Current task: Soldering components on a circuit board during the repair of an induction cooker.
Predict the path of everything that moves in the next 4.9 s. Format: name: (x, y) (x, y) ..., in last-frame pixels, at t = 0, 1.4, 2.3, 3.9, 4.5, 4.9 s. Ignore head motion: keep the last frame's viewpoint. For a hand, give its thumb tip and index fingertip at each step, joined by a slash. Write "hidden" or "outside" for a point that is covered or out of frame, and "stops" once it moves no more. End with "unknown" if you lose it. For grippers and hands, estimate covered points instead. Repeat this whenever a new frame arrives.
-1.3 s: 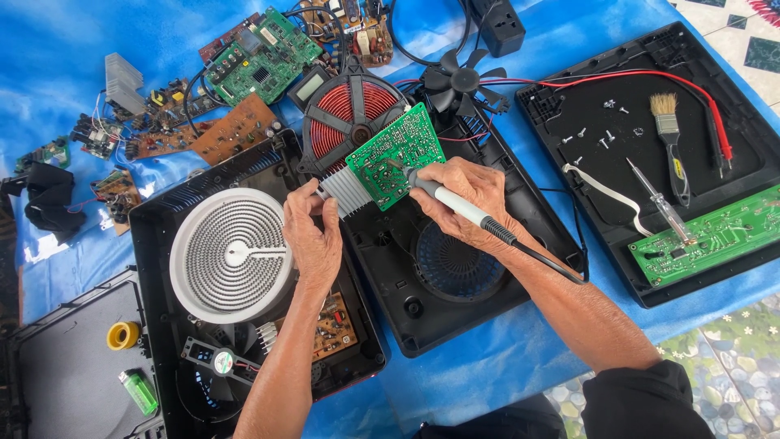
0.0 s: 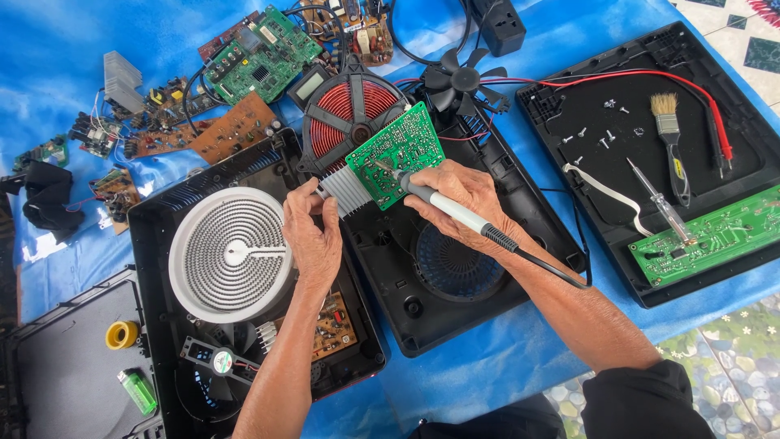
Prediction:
white and gray soldering iron: (442, 202) (441, 200) (445, 203) hidden (503, 80) (472, 93)
right hand: (407, 193)/(408, 173) (407, 193)/(407, 166) (409, 195)/(409, 176) (531, 93)/(531, 107) (477, 64)/(483, 73) (440, 91)/(445, 95)

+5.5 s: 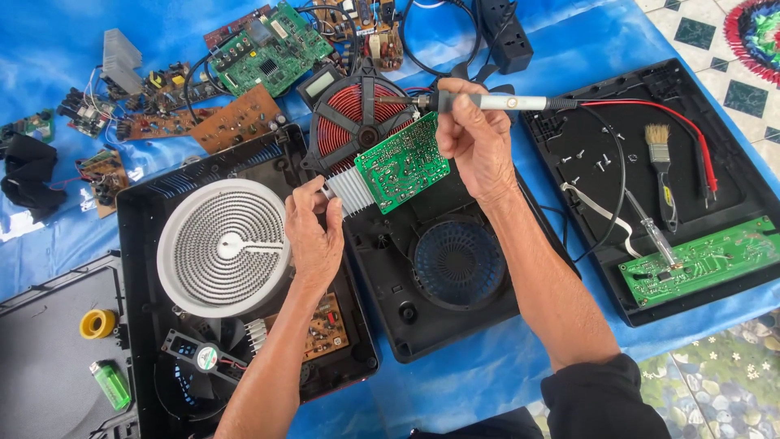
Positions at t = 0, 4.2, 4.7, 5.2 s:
green circuit board with heatsink: (392, 167) (370, 183) (402, 163) (401, 163)
left hand: (335, 199)/(322, 182) (337, 200)/(317, 171) (393, 190)/(373, 150) (386, 191)/(359, 148)
right hand: (460, 97)/(443, 85) (427, 115)/(424, 116) (440, 105)/(444, 93) (433, 107)/(427, 92)

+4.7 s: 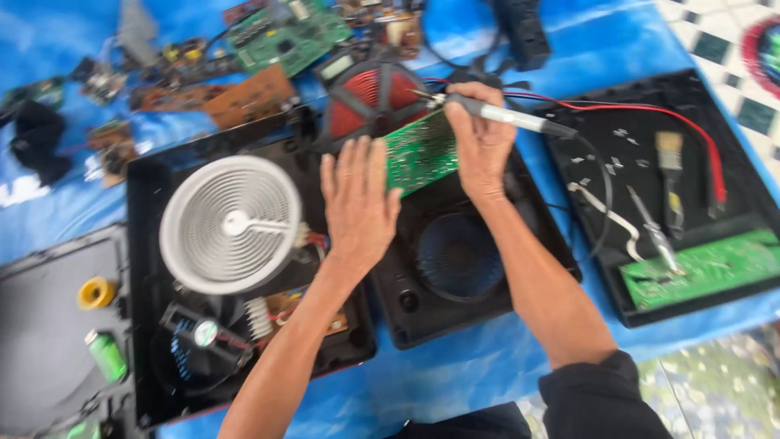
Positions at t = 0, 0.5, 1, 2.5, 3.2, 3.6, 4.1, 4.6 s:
left hand: (398, 185)/(380, 143) (390, 185)/(366, 140) (388, 186)/(368, 140) (389, 186)/(366, 138) (395, 170)/(373, 129) (397, 172)/(377, 130) (390, 165)/(374, 124) (395, 172)/(378, 128)
right hand: (453, 102)/(458, 90) (445, 103)/(440, 87) (453, 101)/(448, 104) (454, 97)/(452, 107) (460, 98)/(458, 109) (462, 95)/(461, 106) (461, 96)/(459, 105) (468, 97)/(465, 106)

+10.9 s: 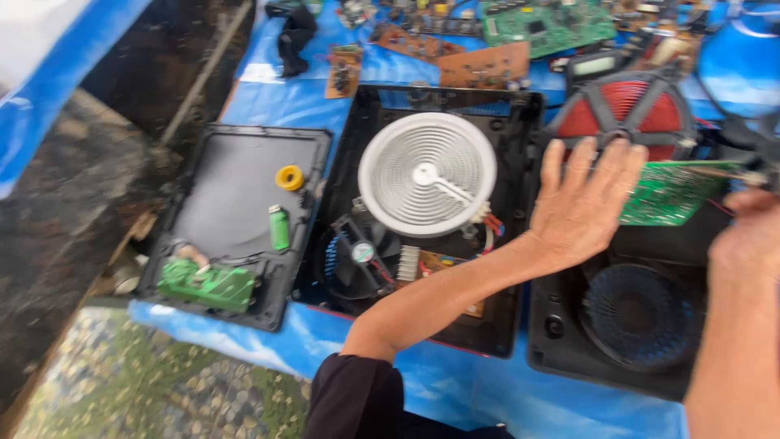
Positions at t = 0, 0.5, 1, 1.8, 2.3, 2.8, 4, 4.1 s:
white and gray soldering iron: (765, 179) outside outside outside outside outside outside outside
green circuit board with heatsink: (652, 193) (670, 190) (673, 188) (671, 191) (681, 191) (670, 191) stops
left hand: (622, 186)/(639, 150) (620, 202)/(652, 149) (632, 203)/(655, 147) (630, 202)/(656, 148) (628, 210)/(656, 147) (614, 194)/(646, 154) (627, 208)/(658, 148) (628, 207)/(663, 149)
right hand: outside/(778, 174) outside outside outside outside outside outside outside

